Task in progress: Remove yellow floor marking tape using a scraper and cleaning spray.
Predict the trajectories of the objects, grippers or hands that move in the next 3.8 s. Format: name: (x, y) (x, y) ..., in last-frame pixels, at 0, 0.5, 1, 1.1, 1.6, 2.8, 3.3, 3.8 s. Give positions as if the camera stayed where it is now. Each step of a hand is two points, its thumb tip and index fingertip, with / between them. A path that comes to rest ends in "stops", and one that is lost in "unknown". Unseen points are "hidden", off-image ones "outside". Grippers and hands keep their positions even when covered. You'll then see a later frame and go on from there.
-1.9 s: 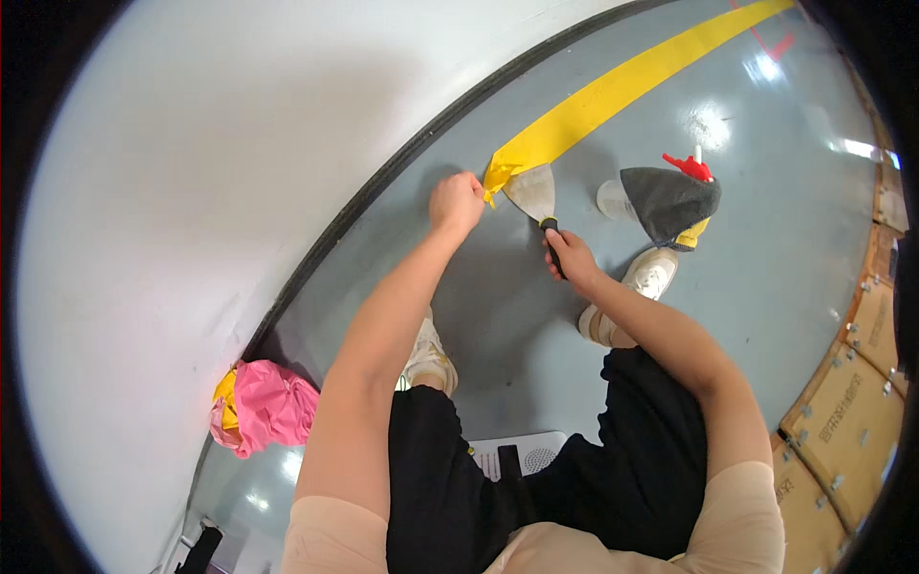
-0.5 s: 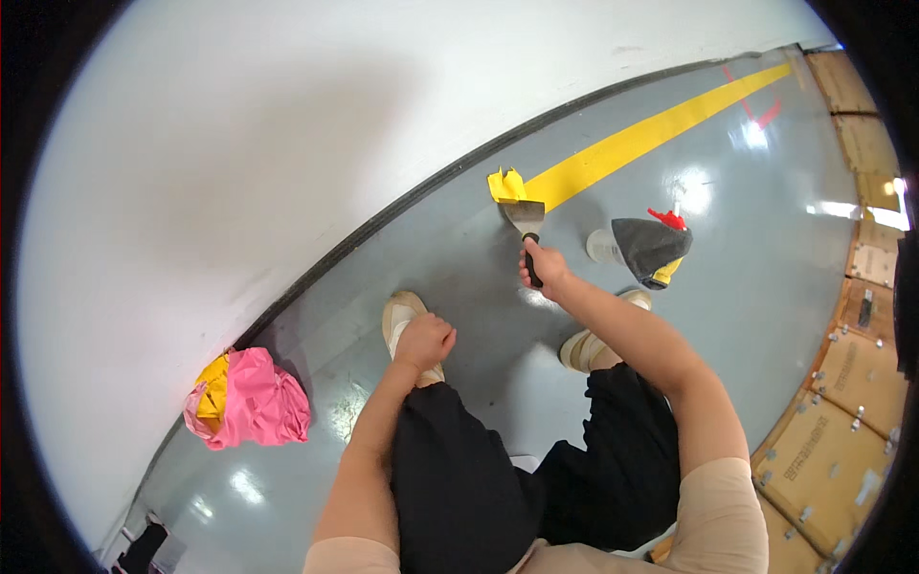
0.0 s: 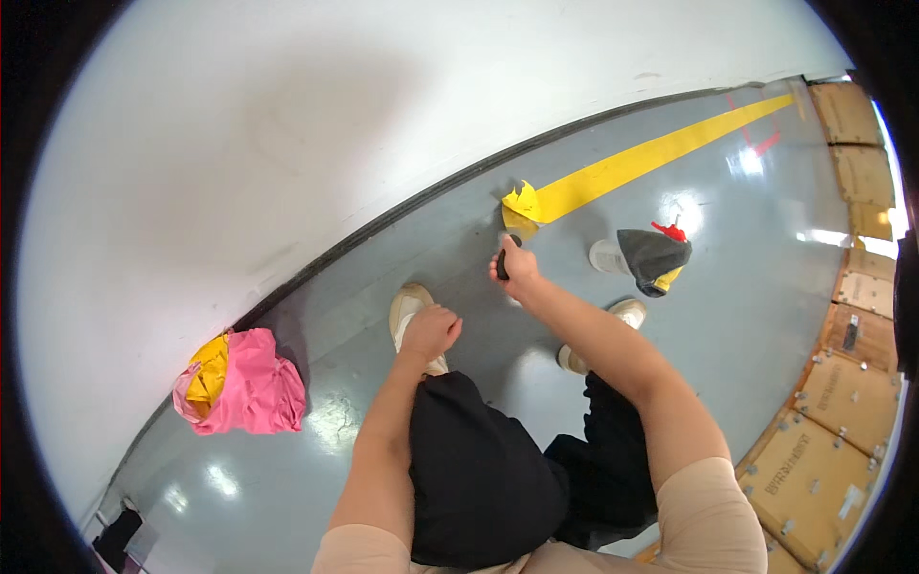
metal scraper with black and yellow handle: (514, 235) (511, 233) (514, 228) (521, 222) (531, 236) (536, 271) (548, 268) (545, 264)
right hand: (505, 235)/(500, 251) (500, 234)/(492, 252) (504, 228)/(502, 240) (521, 217)/(517, 229) (522, 243)/(524, 256) (530, 277)/(531, 288) (544, 274)/(544, 286) (539, 273)/(543, 281)

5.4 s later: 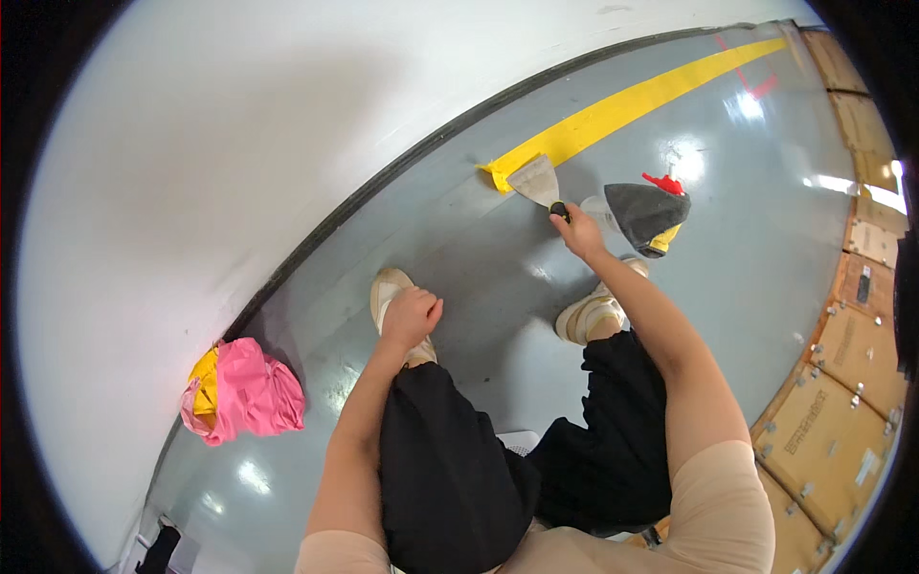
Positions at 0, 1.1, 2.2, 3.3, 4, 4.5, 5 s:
metal scraper with black and yellow handle: (549, 198) (556, 196) (514, 216) (484, 232) (452, 241) (456, 245) (461, 245)
right hand: (555, 216)/(566, 209) (560, 215)/(569, 213) (507, 223)/(509, 236) (471, 230)/(468, 241) (442, 254)/(447, 264) (547, 246)/(544, 231) (646, 239)/(655, 209)

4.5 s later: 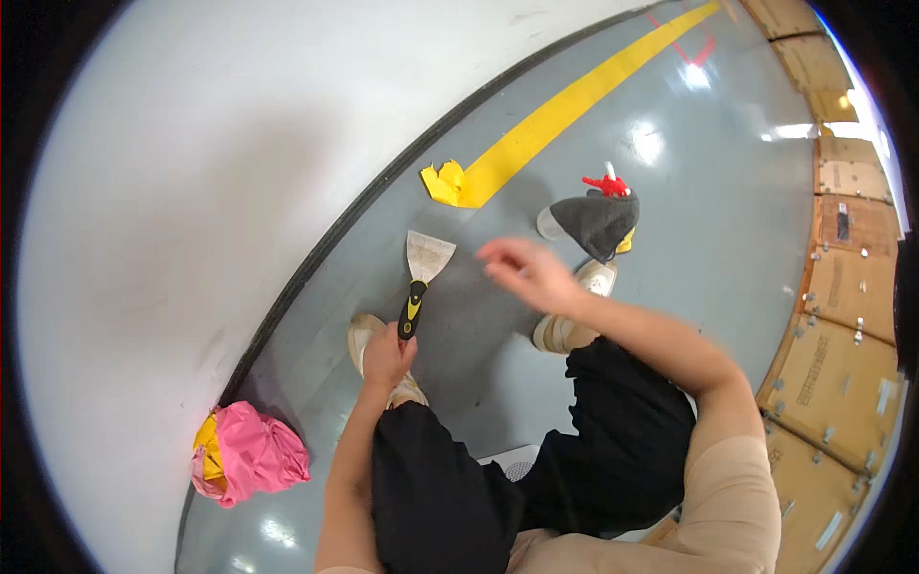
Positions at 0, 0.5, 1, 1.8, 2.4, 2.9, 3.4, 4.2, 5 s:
red-nozzle spray bottle draped with grey cloth: (592, 220) (600, 216) (582, 204) (586, 190) (576, 177) (570, 175) (597, 154) (621, 144) (551, 207)
right hand: (501, 268)/(496, 253) (602, 238)/(608, 205) (576, 219)/(590, 176) (582, 194)/(586, 172) (572, 177)/(572, 159) (561, 177)/(562, 154) (598, 142)/(599, 129) (625, 129)/(629, 121) (549, 194)/(549, 176)

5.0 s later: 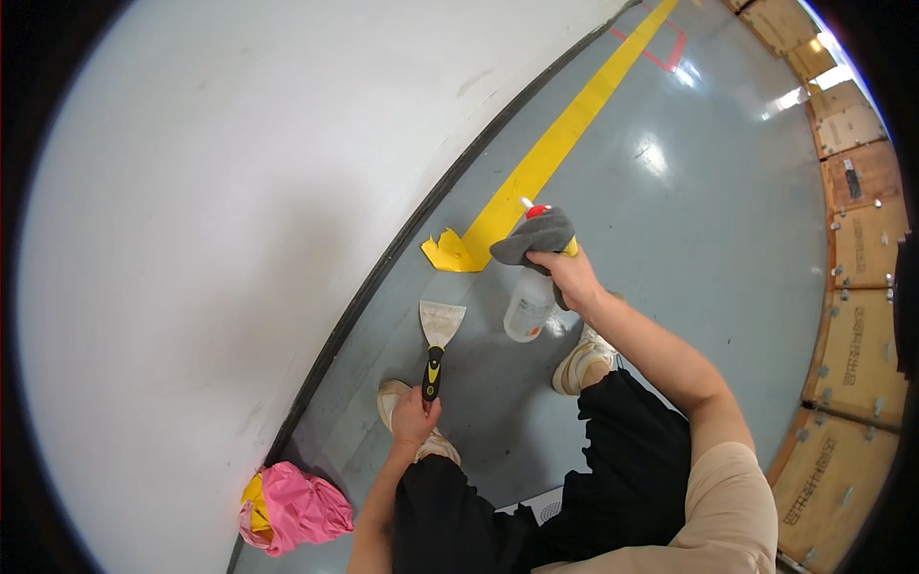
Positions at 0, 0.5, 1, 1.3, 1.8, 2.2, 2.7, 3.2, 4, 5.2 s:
metal scraper with black and yellow handle: (437, 344) (437, 345) (437, 344) (437, 345) (437, 345) (437, 344) (436, 345) (438, 345) (442, 343) (453, 309)
red-nozzle spray bottle draped with grey cloth: (534, 264) (568, 222) (588, 199) (590, 188) (589, 179) (572, 189) (536, 240) (624, 203) (625, 216) (625, 216)
right hand: (531, 251)/(530, 232) (569, 205)/(572, 189) (591, 176)/(594, 167) (593, 166)/(597, 156) (588, 161)/(593, 152) (571, 174)/(575, 161) (532, 228)/(530, 210) (624, 195)/(631, 187) (503, 346)/(504, 348) (434, 338)/(440, 350)

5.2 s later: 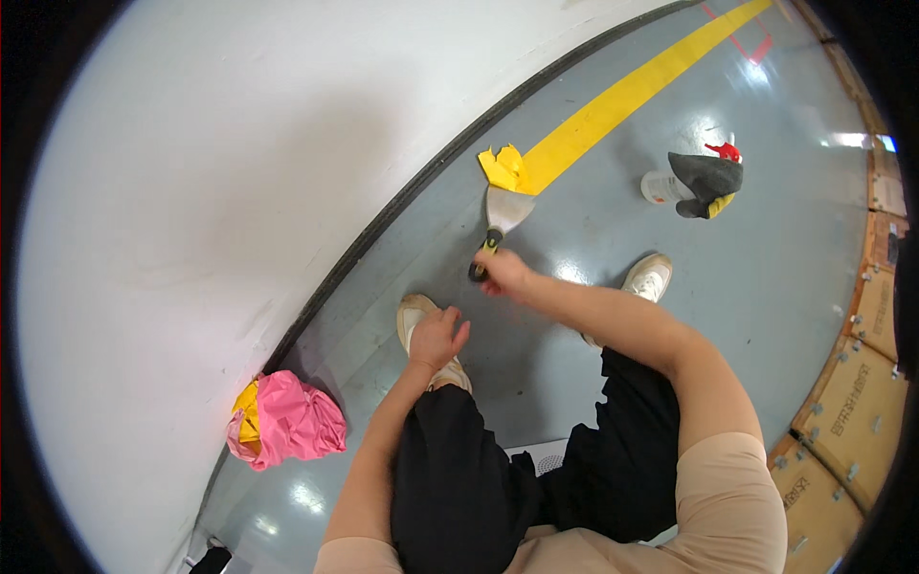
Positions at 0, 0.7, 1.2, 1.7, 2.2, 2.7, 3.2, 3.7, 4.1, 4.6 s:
metal scraper with black and yellow handle: (497, 230) (533, 245) (535, 249) (512, 257) (480, 253) (526, 175) (497, 220) (496, 220) (484, 261) (489, 274)
right hand: (471, 256)/(475, 270) (524, 271)/(528, 284) (530, 269)/(542, 286) (503, 279)/(516, 295) (458, 266)/(465, 280) (533, 164)/(522, 178) (469, 240)/(472, 257) (471, 238)/(476, 252) (466, 273)/(472, 284) (475, 285)/(485, 297)

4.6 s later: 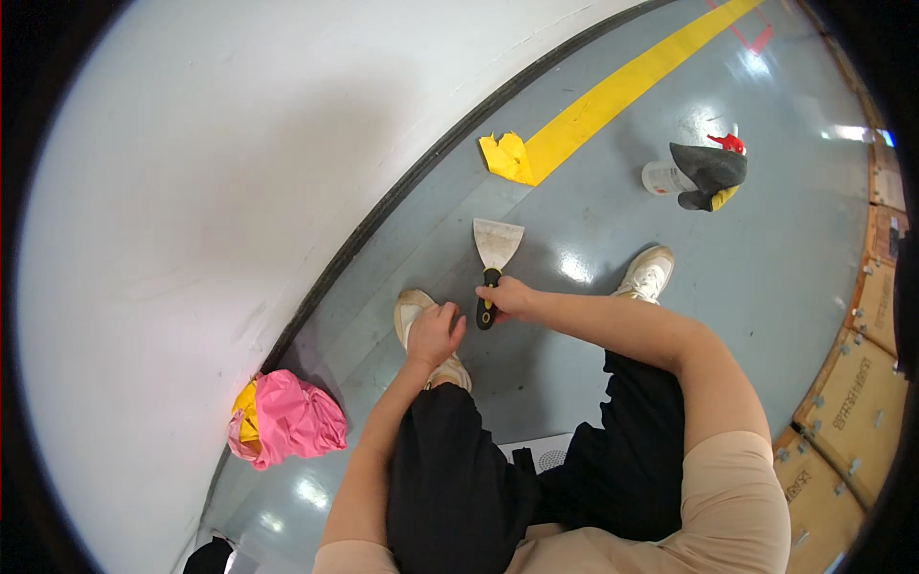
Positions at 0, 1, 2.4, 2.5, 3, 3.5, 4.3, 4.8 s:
metal scraper with black and yellow handle: (492, 267) (500, 250) (495, 239) (498, 213) (495, 232) (503, 248) (530, 236) (545, 227)
yellow floor marking tape: (508, 159) (508, 159) (508, 159) (519, 154) stops
right hand: (479, 279)/(488, 291) (482, 265)/(491, 278) (475, 246)/(479, 260) (477, 230)/(479, 245) (476, 243)/(482, 255) (486, 260)/(492, 270) (524, 243)/(526, 259) (539, 237)/(541, 253)

